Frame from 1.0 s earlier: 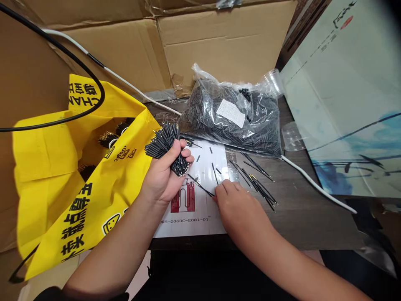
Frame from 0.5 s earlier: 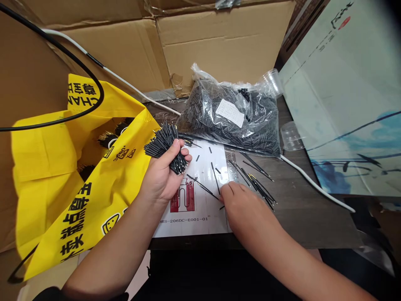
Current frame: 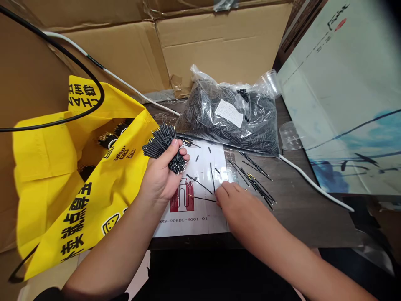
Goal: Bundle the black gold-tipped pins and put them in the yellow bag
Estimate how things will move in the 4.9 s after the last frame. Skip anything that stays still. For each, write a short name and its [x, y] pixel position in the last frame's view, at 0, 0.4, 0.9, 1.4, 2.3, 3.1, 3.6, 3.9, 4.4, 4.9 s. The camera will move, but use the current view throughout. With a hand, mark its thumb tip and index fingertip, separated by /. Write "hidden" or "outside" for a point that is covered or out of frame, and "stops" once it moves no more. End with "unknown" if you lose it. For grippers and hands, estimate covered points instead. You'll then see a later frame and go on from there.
bundle of black gold-tipped pins: [165, 148] [156, 155] [153, 156] [159, 157] [155, 147] [177, 181] [177, 182] [177, 181] [166, 183] [164, 184]
single black gold-tipped pin: [206, 199] [194, 201] [192, 188] [186, 189] hidden hidden hidden hidden hidden hidden
single black gold-tipped pin: [200, 185] [200, 185] [200, 185] [199, 183] [195, 180] [193, 166] hidden hidden hidden hidden
left hand: [178, 140]/[177, 141] [175, 146]/[173, 148] [173, 146]/[173, 151] [180, 151]/[181, 159] [168, 134]/[166, 140] [189, 176]/[191, 176] [187, 180]/[193, 177] [191, 177]/[191, 176] [181, 174]/[178, 174] [179, 174]/[176, 176]
right hand: [236, 206]/[221, 207] [228, 194]/[219, 205] [214, 188]/[204, 193] [195, 188]/[197, 195] [205, 185]/[206, 189] [203, 175]/[204, 185] [197, 184]/[198, 192] [208, 181]/[206, 186] [230, 188]/[223, 189] [234, 193]/[224, 199]

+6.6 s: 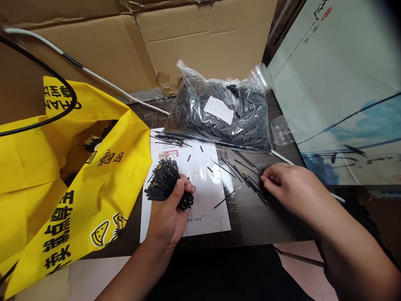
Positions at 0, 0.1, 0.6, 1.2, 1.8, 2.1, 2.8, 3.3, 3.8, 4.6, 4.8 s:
bundle of black gold-tipped pins: [169, 184] [169, 184] [189, 186] [193, 182] [194, 183] [194, 183] [193, 183] stops
single black gold-tipped pin: [248, 168] [249, 169] [214, 176] hidden hidden hidden hidden hidden hidden hidden hidden
small bunch of black gold-tipped pins: [254, 186] [254, 186] [254, 186] [254, 186] [254, 186] [254, 186] [249, 175] [248, 178] [250, 179] [255, 182] [238, 196]
left hand: [183, 178]/[181, 177] [184, 179]/[181, 177] [206, 184]/[203, 184] [211, 179]/[208, 177] [212, 180]/[206, 178] [211, 180]/[206, 178] [210, 181]/[206, 179] [210, 182]/[205, 180] stops
right hand: [266, 178]/[266, 182] [266, 179]/[266, 183] [231, 193]/[232, 199] [247, 164]/[249, 165] [260, 167]/[260, 172] [256, 165]/[256, 170] [260, 172]/[248, 173] [264, 174]/[250, 173] [264, 173]/[255, 173] [246, 175]/[237, 171] [222, 188]/[215, 180]

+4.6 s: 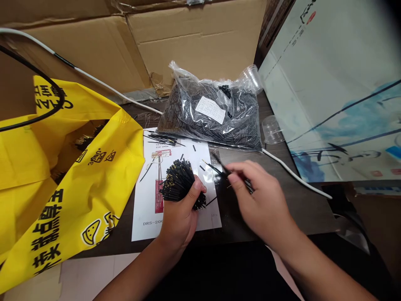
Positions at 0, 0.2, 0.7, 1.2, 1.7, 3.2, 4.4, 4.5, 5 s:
bundle of black gold-tipped pins: [182, 184] [182, 184] [180, 182] [179, 179] [179, 180] [184, 177] [190, 167] [188, 166] [179, 161]
small bunch of black gold-tipped pins: [241, 180] [224, 193] [215, 201] [221, 194] [220, 192] hidden hidden hidden hidden
left hand: [199, 181]/[195, 177] [197, 183]/[194, 176] [191, 179]/[189, 174] [189, 172]/[191, 175] [190, 171]/[189, 174] [198, 170]/[195, 168] [209, 166]/[206, 159] [206, 163]/[202, 157] [194, 155]/[192, 156]
right hand: [234, 173]/[226, 170] [210, 186]/[203, 178] [199, 189]/[194, 191] [205, 192]/[201, 177] [223, 197]/[217, 187] [226, 183]/[221, 175] [211, 167]/[203, 166] [211, 172]/[197, 166] [251, 183]/[247, 180]

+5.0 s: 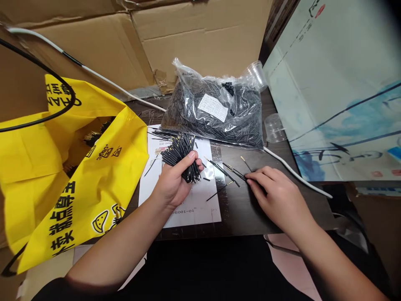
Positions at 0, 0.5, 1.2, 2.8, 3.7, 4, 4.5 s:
bundle of black gold-tipped pins: [182, 157] [180, 155] [186, 162] [188, 180] [195, 188] [198, 190] [201, 187]
left hand: [196, 152]/[194, 153] [194, 150]/[191, 151] [202, 158]/[203, 161] [214, 188]/[185, 140] [220, 209]/[212, 162] [224, 210]/[214, 168] [209, 237]/[206, 155]
right hand: [251, 180]/[247, 178] [250, 181]/[251, 184] [210, 177]/[210, 183] [194, 221]/[190, 167] [191, 232]/[170, 191] [192, 231]/[173, 191] [189, 225]/[191, 214]

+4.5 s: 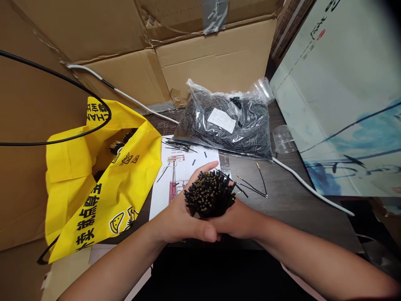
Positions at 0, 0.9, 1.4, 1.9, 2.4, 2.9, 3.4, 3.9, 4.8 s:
bundle of black gold-tipped pins: [209, 194] [206, 190] [200, 191] [192, 183] [193, 181] [192, 185] [182, 189] [181, 188] [171, 189]
left hand: [216, 241]/[214, 163] [216, 195]/[229, 165] [208, 196]/[212, 165] [158, 162]/[188, 165] [159, 161]/[188, 165] [190, 224]/[199, 216] [201, 205]/[207, 194] [187, 201]/[209, 196] [155, 185]/[166, 184]
right hand: [198, 230]/[199, 219] [197, 211]/[202, 213] [198, 207]/[203, 209] [206, 191]/[204, 189] [204, 199]/[207, 196] [191, 216]/[195, 215] [174, 226]/[173, 220] [176, 231]/[178, 225] [178, 162]/[173, 165]

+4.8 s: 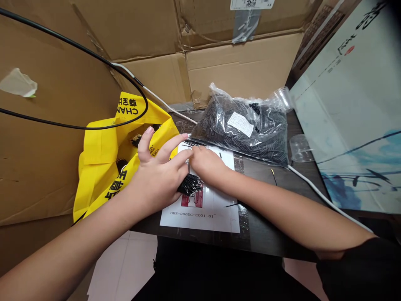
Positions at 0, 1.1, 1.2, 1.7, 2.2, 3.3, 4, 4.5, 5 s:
bundle of black gold-tipped pins: [188, 183] [219, 170] [220, 167] [220, 170] [221, 171] [219, 166] [216, 165] [211, 168] [206, 163]
white rubber band: hidden [263, 157] [266, 157] [269, 159] [239, 174] [221, 173] [217, 166] [218, 169] [222, 164]
left hand: [177, 176]/[186, 177] [220, 174]/[219, 173] [221, 170]/[222, 168] [220, 170]/[219, 169] [217, 169]/[218, 166] [231, 176]/[226, 176] [231, 174]/[224, 170] [228, 176]/[219, 177] [221, 163]/[217, 170]
right hand: [195, 159]/[189, 161] [265, 150]/[269, 142] [268, 152]/[275, 143] [263, 155]/[277, 152] [223, 193]/[227, 156] [231, 184]/[237, 174] [227, 172]/[233, 183] [232, 172]/[241, 185] [237, 182]/[252, 197]

